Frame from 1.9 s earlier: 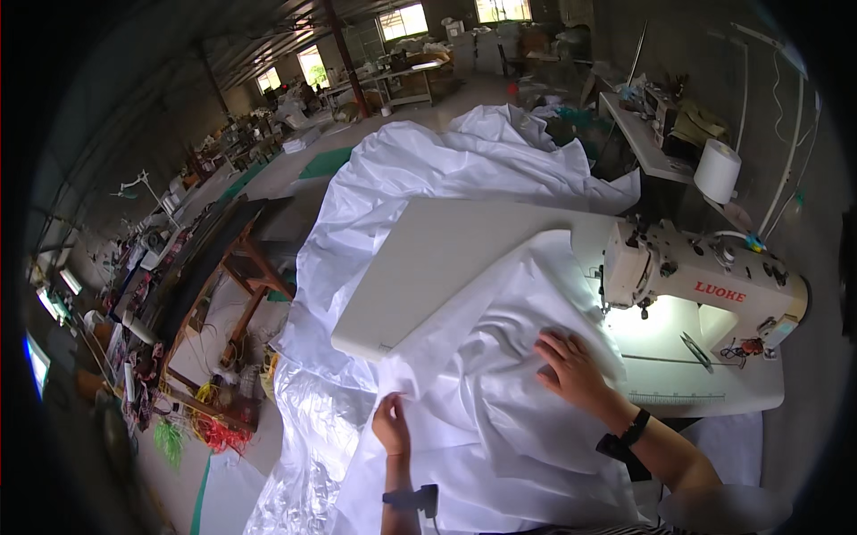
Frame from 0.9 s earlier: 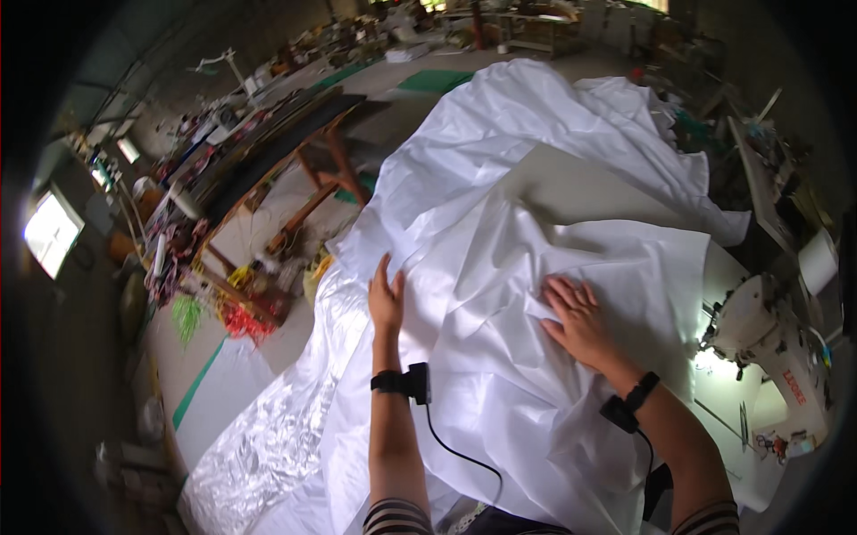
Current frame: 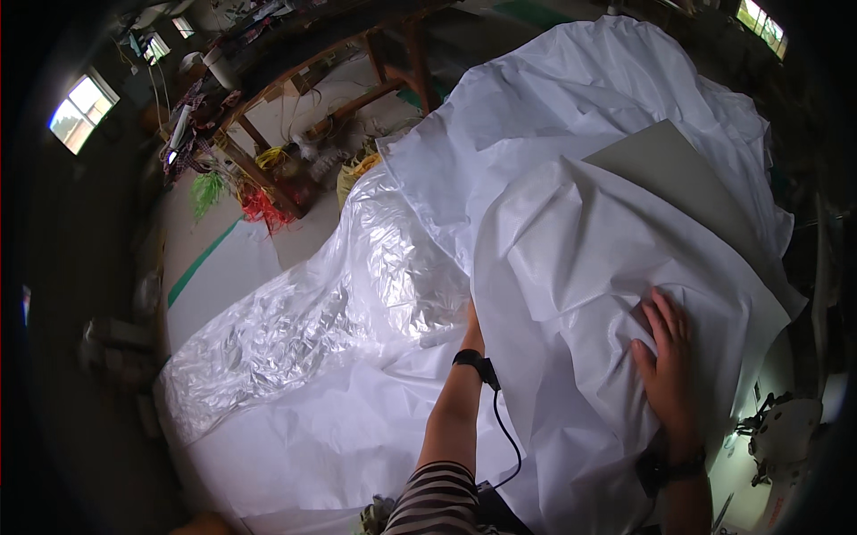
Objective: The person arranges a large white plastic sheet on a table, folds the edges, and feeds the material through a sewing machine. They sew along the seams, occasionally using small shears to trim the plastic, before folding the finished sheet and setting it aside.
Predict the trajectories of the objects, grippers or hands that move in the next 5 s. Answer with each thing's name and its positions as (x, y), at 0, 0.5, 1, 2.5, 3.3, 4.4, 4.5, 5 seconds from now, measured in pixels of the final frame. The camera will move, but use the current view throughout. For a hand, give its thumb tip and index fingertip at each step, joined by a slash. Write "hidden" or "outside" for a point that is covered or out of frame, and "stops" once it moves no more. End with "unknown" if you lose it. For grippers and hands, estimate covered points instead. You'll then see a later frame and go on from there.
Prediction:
white sheet with plastic lining: (502, 127) (562, 83) (622, 81) (705, 100) (666, 104) stops
clear plastic film sheet: (341, 301) (341, 301) (341, 301) (341, 301) (341, 301) (341, 301) (368, 285) (369, 287)
left hand: (480, 302)/(483, 296) (532, 224)/(534, 218) (561, 192)/(562, 187) (753, 238)/(748, 221) (466, 310)/(457, 293) (470, 302)/(466, 303) (470, 308)/(464, 307) (465, 308)/(460, 308)
right hand: (639, 345)/(649, 307) (629, 351)/(643, 315) (625, 354)/(639, 318) (620, 348)/(626, 317) (626, 342)/(637, 309) (642, 349)/(651, 316) stops

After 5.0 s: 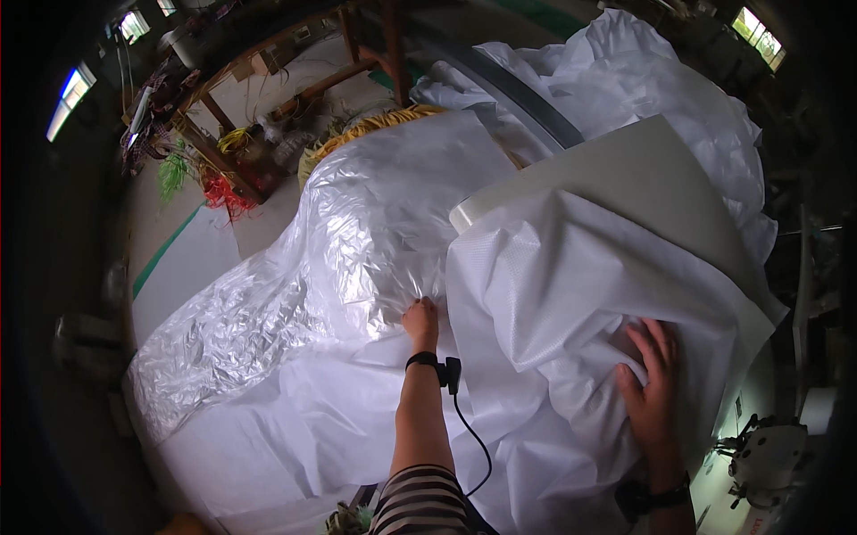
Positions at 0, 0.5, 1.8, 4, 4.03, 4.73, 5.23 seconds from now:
white woven plastic sheet: (562, 374) (562, 374) (562, 374) (562, 374) (562, 374) (586, 395) (548, 431)
clear plastic film sheet: (328, 285) (330, 273) hidden outside outside hidden hidden
left hand: (432, 305)/(427, 305) (379, 262)/(380, 265) outside unknown
right hand: (622, 370)/(633, 334) (625, 370)/(638, 335) (528, 468)/(530, 433) (490, 474)/(514, 438) (500, 505)/(509, 480) outside outside/(603, 526)

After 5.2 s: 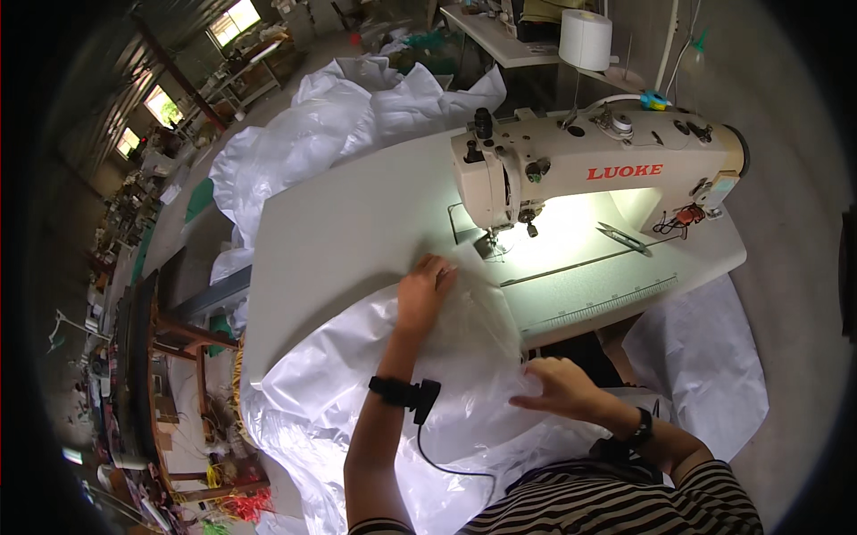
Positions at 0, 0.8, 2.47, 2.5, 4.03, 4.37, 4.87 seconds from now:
white woven plastic sheet: (428, 388) (421, 419) (438, 406) (439, 408) (435, 385) (431, 382) (415, 354)
clear plastic film sheet: (435, 428) (459, 389) (469, 421) (471, 422) (467, 420) (463, 426) (452, 407)
left hand: (451, 274)/(444, 270) (392, 275)/(393, 273) (489, 276)/(501, 258) (493, 275)/(506, 257) (490, 289)/(488, 263) (480, 297)/(479, 271) (425, 298)/(411, 272)
right hand: (522, 391)/(530, 373) (557, 382)/(563, 381) (549, 374)/(544, 359) (549, 374)/(544, 359) (522, 348)/(515, 317) (509, 328)/(500, 300) (499, 297)/(496, 266)

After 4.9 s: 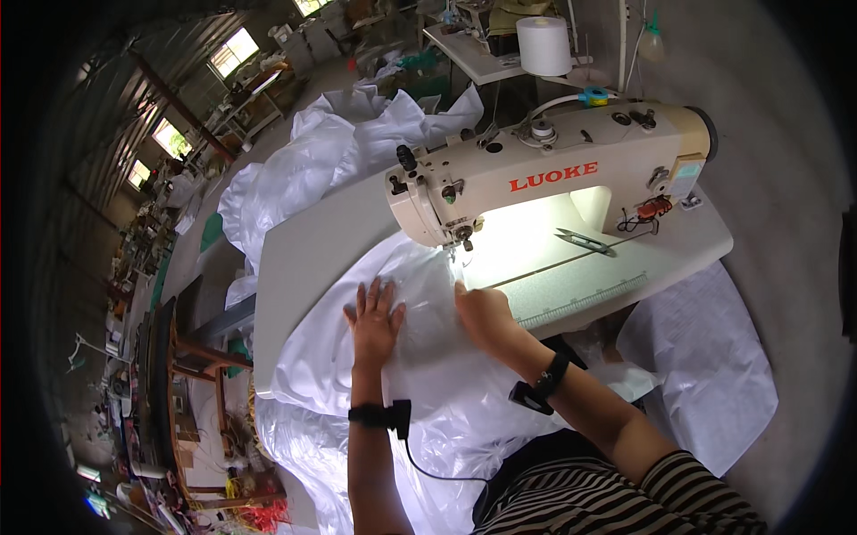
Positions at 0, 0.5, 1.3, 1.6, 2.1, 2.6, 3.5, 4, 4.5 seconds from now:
white woven plastic sheet: (402, 361) (390, 362) (393, 362) (389, 370) (387, 362) (388, 367) (387, 358) (383, 330) (368, 357)
clear plastic film sheet: (428, 408) (431, 398) (435, 400) (420, 394) (423, 394) (424, 399) (412, 387) (400, 369) (388, 388)
left hand: (403, 309)/(389, 287) (357, 351)/(338, 329) (381, 386)/(364, 371) (316, 373)/(320, 375) (360, 402)/(363, 398) (512, 442)/(516, 436) (319, 300)/(316, 299) (308, 268)/(297, 250) (597, 465)/(563, 379)
right hand: (469, 305)/(465, 276) (505, 424)/(505, 414) (524, 379)/(518, 361) (521, 388)/(519, 367) (524, 401)/(525, 359) (530, 405)/(529, 378) (495, 358)/(482, 326) (477, 308)/(470, 292) (544, 228)/(519, 210)

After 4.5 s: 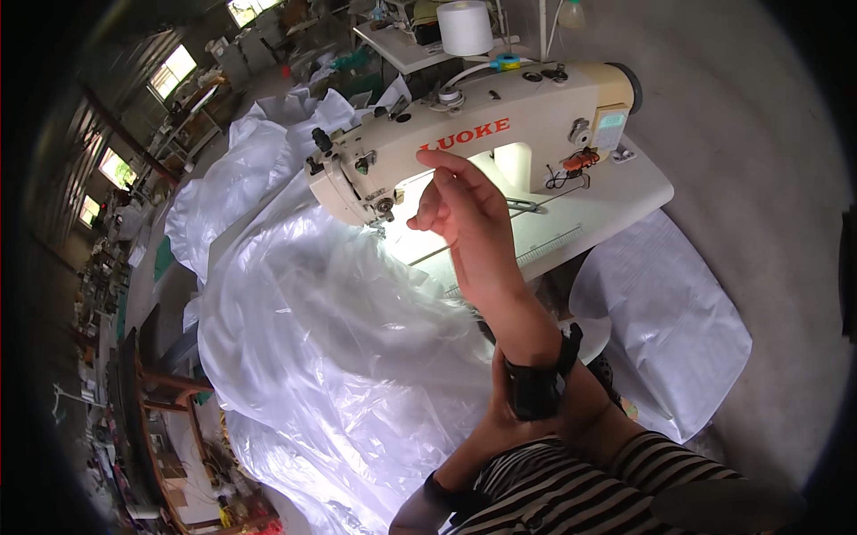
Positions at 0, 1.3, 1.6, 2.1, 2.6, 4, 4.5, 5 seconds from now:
left hand: (561, 421)/(504, 336) (304, 300)/(299, 288) (363, 305)/(362, 294) (204, 383)/(194, 383) (196, 374)/(190, 376) (193, 430)/(207, 445) (190, 438)/(206, 454) (184, 438)/(199, 455)
right hand: (445, 174)/(418, 162) (419, 465)/(385, 420) (422, 466)/(384, 420) (404, 456)/(403, 442) (412, 474)/(412, 460) (400, 452)/(396, 437) (402, 485)/(399, 471) (404, 459)/(401, 453)

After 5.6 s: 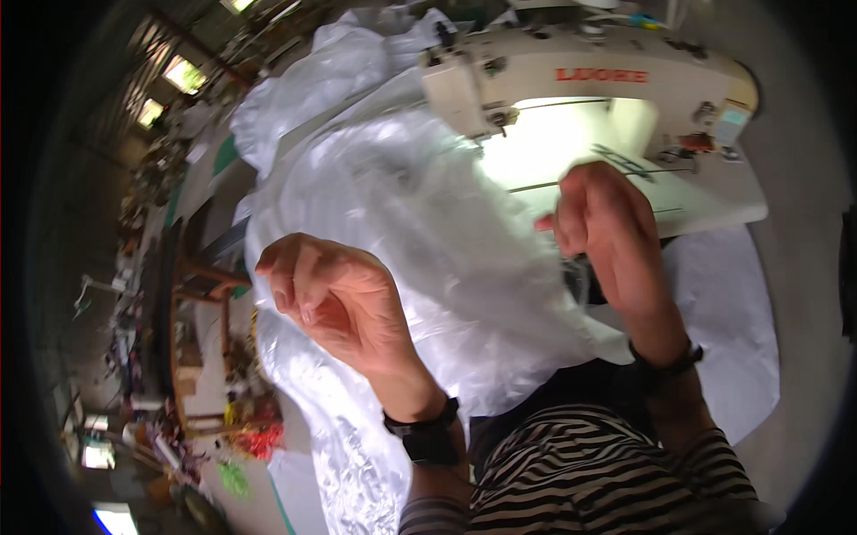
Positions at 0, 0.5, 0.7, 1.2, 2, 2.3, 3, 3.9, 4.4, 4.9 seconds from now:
left hand: (260, 275)/(256, 284) (618, 354)/(623, 320) (635, 347)/(644, 320) (621, 347)/(635, 331) (622, 343)/(632, 332) (611, 320)/(623, 320) (598, 285)/(623, 287) (632, 337)/(655, 317) (531, 320)/(534, 276) (349, 235)/(327, 215)
right hand: (588, 194)/(555, 184) (660, 104)/(644, 96) (629, 109)/(624, 102) (597, 117)/(598, 118) (551, 139)/(557, 137) (547, 155)/(551, 151) (541, 167)/(546, 166) (566, 162)/(570, 161) (605, 230)/(609, 226) (551, 422)/(533, 409)

